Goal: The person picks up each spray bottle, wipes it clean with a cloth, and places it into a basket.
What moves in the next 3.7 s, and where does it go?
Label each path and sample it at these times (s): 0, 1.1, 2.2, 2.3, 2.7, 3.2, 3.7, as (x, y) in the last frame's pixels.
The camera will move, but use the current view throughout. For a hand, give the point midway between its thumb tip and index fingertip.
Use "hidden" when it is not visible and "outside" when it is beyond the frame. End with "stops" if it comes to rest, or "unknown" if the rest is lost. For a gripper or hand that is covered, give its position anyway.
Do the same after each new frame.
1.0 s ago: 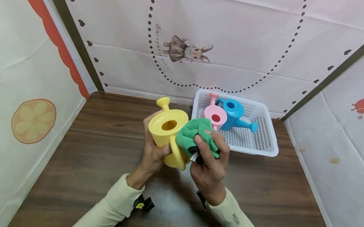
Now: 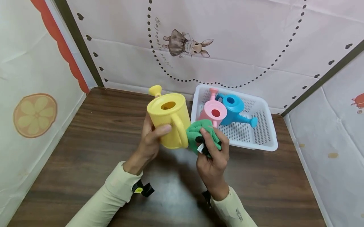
yellow watering can: (170, 120) (176, 127) (175, 125) (176, 124) (182, 129) (181, 129) (179, 131)
green cloth: (201, 135) (204, 133) (208, 131) (208, 136) (216, 125) (212, 124) (208, 132)
left hand: (158, 111) (162, 125) (167, 119) (167, 118) (172, 122) stops
right hand: (194, 135) (202, 130) (201, 128) (200, 131) (209, 122) (205, 124) (199, 132)

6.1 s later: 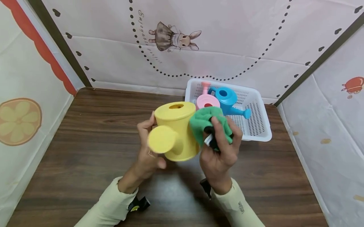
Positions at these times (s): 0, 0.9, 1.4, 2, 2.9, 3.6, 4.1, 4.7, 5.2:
yellow watering can: (177, 131) (177, 130) (159, 113) (153, 114) (145, 111) (170, 124) (166, 126) (171, 115) (166, 117)
green cloth: (209, 125) (207, 126) (189, 139) (200, 121) (192, 135) (192, 117) (187, 120) (181, 130) (186, 131)
left hand: (153, 135) (167, 125) (148, 110) (147, 111) (140, 109) (168, 126) (169, 128) (164, 123) (158, 119)
right hand: (200, 124) (197, 124) (180, 136) (194, 124) (188, 135) (181, 124) (173, 126) (169, 133) (173, 135)

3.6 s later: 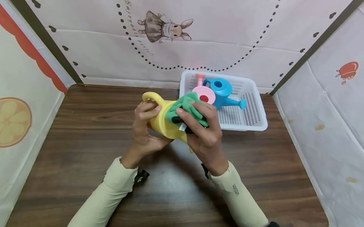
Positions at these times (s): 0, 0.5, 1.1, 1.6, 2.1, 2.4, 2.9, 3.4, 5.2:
yellow watering can: (164, 119) (160, 120) (165, 109) (159, 112) (153, 113) (149, 107) (162, 109) (156, 108) (171, 103)
green cloth: (186, 110) (180, 114) (175, 124) (180, 124) (203, 107) (200, 117) (196, 108) (196, 117) hidden
left hand: (161, 120) (163, 122) (157, 117) (151, 114) (145, 113) (134, 96) (146, 102) (134, 98) (145, 108)
right hand: (174, 118) (167, 120) (163, 127) (166, 129) (194, 106) (194, 116) (188, 108) (185, 116) unknown

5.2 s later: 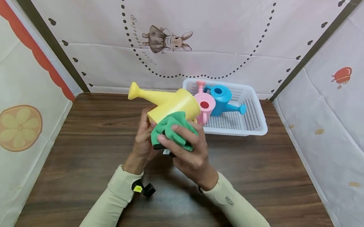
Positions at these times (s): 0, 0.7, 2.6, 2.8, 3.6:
yellow watering can: (173, 108) (168, 106) hidden (177, 126) (229, 111)
green cloth: hidden (170, 131) (202, 125) (218, 111) (291, 118)

